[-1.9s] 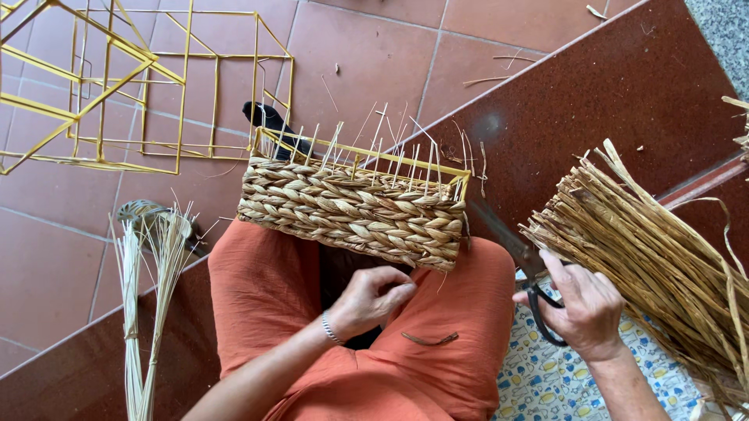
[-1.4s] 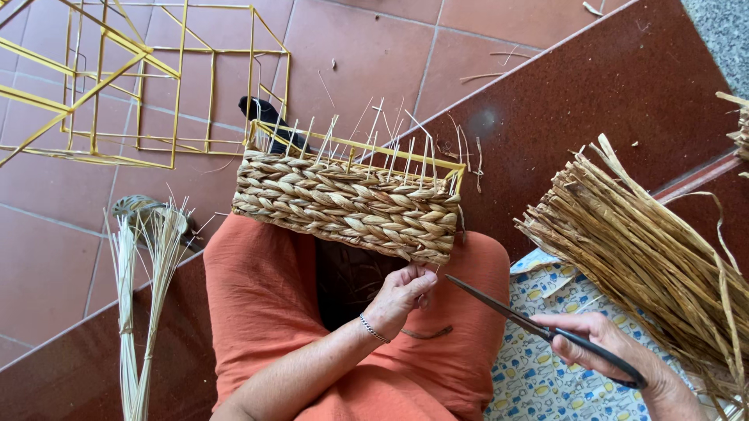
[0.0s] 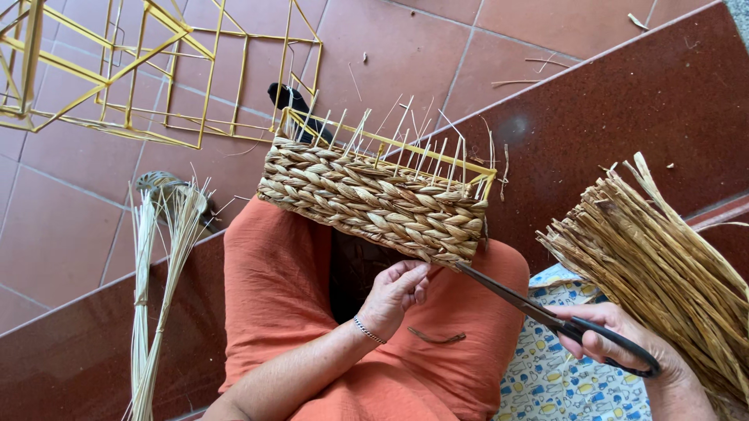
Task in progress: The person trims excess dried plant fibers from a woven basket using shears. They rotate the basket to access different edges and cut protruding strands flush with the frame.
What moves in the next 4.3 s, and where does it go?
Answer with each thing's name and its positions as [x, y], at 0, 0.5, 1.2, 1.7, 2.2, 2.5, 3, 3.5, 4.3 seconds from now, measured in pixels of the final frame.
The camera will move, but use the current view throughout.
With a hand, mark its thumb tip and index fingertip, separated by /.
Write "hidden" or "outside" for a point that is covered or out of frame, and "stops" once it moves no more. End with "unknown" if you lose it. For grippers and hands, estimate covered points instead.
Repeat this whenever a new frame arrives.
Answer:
woven basket with yellow frame: [376, 194] [376, 194] [376, 194] [378, 192] [373, 183] [411, 173] [413, 197] [355, 188] [349, 185]
black-handled metal shears: [559, 324] [520, 301] [516, 302] [532, 235] [511, 229] [431, 253] [261, 294] [286, 273] [494, 220]
left hand: [421, 272]/[424, 271] [420, 267]/[420, 270] [428, 287]/[426, 289] [308, 214]/[286, 199] [286, 185]/[271, 168] [293, 193]/[308, 181] [323, 210]/[341, 201] [279, 230]/[260, 190] [338, 148]/[331, 149]
right hand: [586, 330]/[544, 310] [548, 302]/[509, 301] [539, 306]/[509, 305] [510, 258]/[520, 234] [478, 247]/[513, 214] [406, 261]/[445, 222] [284, 300]/[276, 266] [289, 308]/[295, 250] [488, 257]/[519, 200]

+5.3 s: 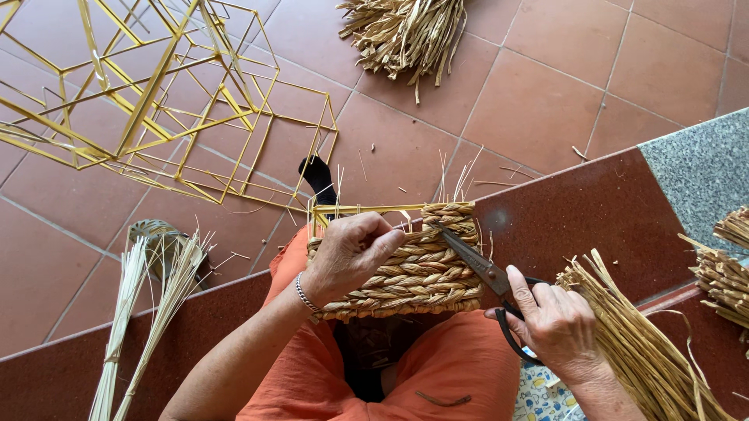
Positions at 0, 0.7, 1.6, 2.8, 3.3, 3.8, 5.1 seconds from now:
woven basket with yellow frame: [396, 262] [396, 262] [396, 308] [395, 321] [397, 323] [396, 318] [407, 320]
black-handled metal shears: [501, 287] [534, 298] [505, 312] [520, 345] [531, 351] [492, 327] [518, 364]
left hand: [401, 237]/[390, 240] [361, 385]/[377, 357] [339, 333]/[311, 285] [397, 359]/[404, 328] [390, 360]/[405, 324] [367, 346]/[380, 315] [363, 397]/[373, 365]
right hand: [495, 312]/[512, 265] [521, 319]/[546, 282] [491, 329]/[505, 304] [498, 370]/[518, 343] [509, 372]/[532, 347] [473, 348]/[499, 315] [495, 381]/[520, 352]

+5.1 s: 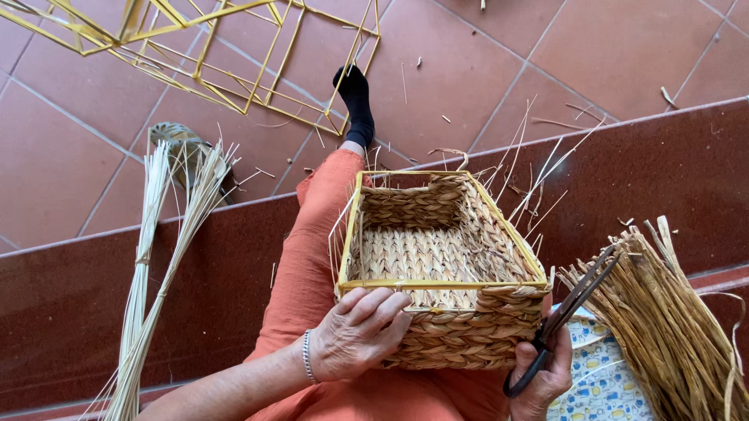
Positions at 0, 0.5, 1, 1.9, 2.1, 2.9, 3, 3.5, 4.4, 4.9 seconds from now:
woven basket with yellow frame: [442, 269] [438, 273] [437, 195] [441, 171] stops
black-handled metal shears: [552, 327] [579, 285] [556, 300] [501, 322] [488, 318] [478, 313] [477, 309] [475, 305] [484, 316] [484, 301]
left hand: [389, 341]/[405, 315] [343, 258]/[352, 238] [341, 257]/[355, 195] [454, 233]/[451, 218] [473, 235]/[463, 226] [472, 243]/[466, 244] [472, 243]/[467, 244] [472, 239]/[466, 241] [471, 240]/[467, 243] [479, 246]/[469, 246]
right hand: [525, 340]/[555, 314] [575, 317]/[571, 271] [566, 329]/[547, 278] [526, 328]/[488, 317] [510, 318]/[472, 318] [499, 309]/[464, 313] [501, 305]/[465, 310] [489, 302]/[459, 310] [504, 312]/[467, 320] [500, 291]/[470, 303]

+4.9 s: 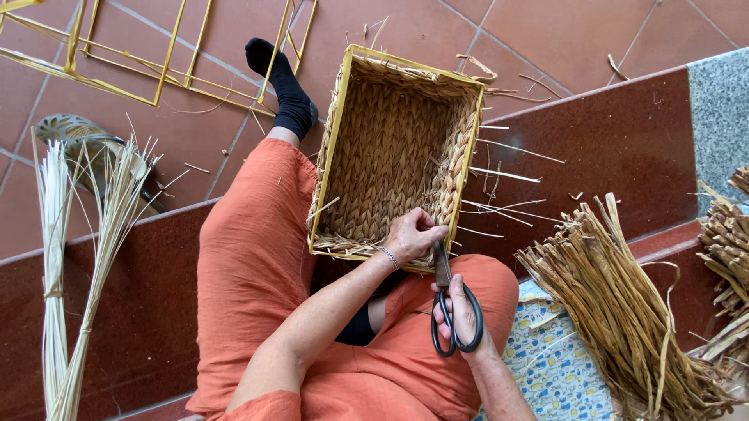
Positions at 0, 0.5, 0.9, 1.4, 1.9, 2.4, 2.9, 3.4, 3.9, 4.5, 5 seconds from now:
black-handled metal shears: [446, 288] [444, 282] [481, 306] [464, 276] [449, 267] [467, 268] [445, 260] [445, 269] [440, 259] [467, 236] [467, 228]
left hand: [439, 230]/[429, 230] [433, 227]/[430, 227] [422, 236]/[425, 231] [426, 243]/[423, 244] [428, 240]/[422, 241] [432, 185]/[424, 183] [421, 182]/[418, 186] [421, 182]/[417, 188] [413, 178]/[411, 186] [456, 159]/[450, 161] [451, 158]/[448, 162]
right hand: [462, 278]/[432, 290] [454, 276]/[432, 290] [473, 313]/[474, 309] [479, 284]/[476, 270] [465, 284]/[462, 283] [480, 264]/[465, 296] [469, 253]/[435, 266] [468, 262]/[433, 272] [449, 260]/[429, 269] [486, 235]/[456, 240] [485, 220]/[455, 234]

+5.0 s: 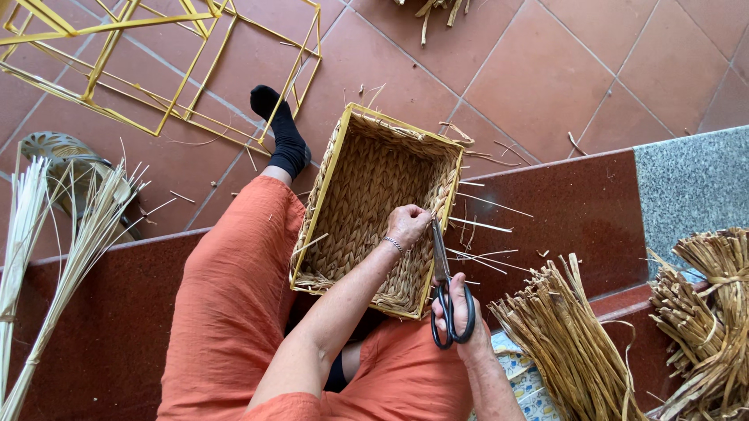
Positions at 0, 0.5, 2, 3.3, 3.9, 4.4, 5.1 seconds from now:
black-handled metal shears: [444, 280] [443, 271] [438, 265] outside [423, 267] [419, 260] [418, 269]
left hand: [432, 213]/[428, 216] [432, 213]/[426, 220] [410, 202]/[401, 194] [430, 209]/[427, 210] [422, 207]/[418, 212] [423, 207]/[420, 213] [414, 223]/[421, 210]
right hand: [461, 274]/[432, 285] [466, 264]/[431, 275] [455, 275]/[433, 286] [435, 246]/[428, 262] [437, 257]/[415, 275] [416, 259]/[408, 271] [425, 262]/[407, 275]

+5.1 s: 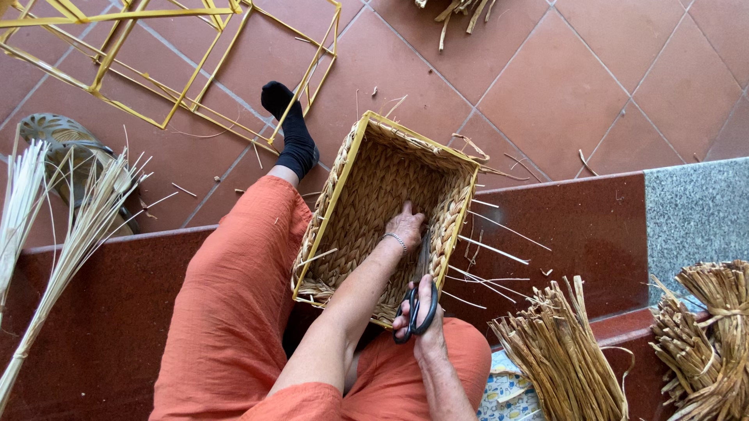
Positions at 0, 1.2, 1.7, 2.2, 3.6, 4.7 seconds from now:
black-handled metal shears: [421, 283] [457, 327] [415, 351] [404, 341] [377, 326] [410, 324]
left hand: [419, 233]/[426, 220] [392, 244]/[397, 221] [314, 276]/[314, 250] [339, 298]/[337, 294] [314, 290]/[314, 290] [342, 280]/[341, 270]
right hand: [429, 277]/[409, 288] [452, 343]/[440, 327] [403, 386]/[420, 345] [398, 377]/[410, 344] [370, 364]/[381, 319] [396, 359]/[419, 322]

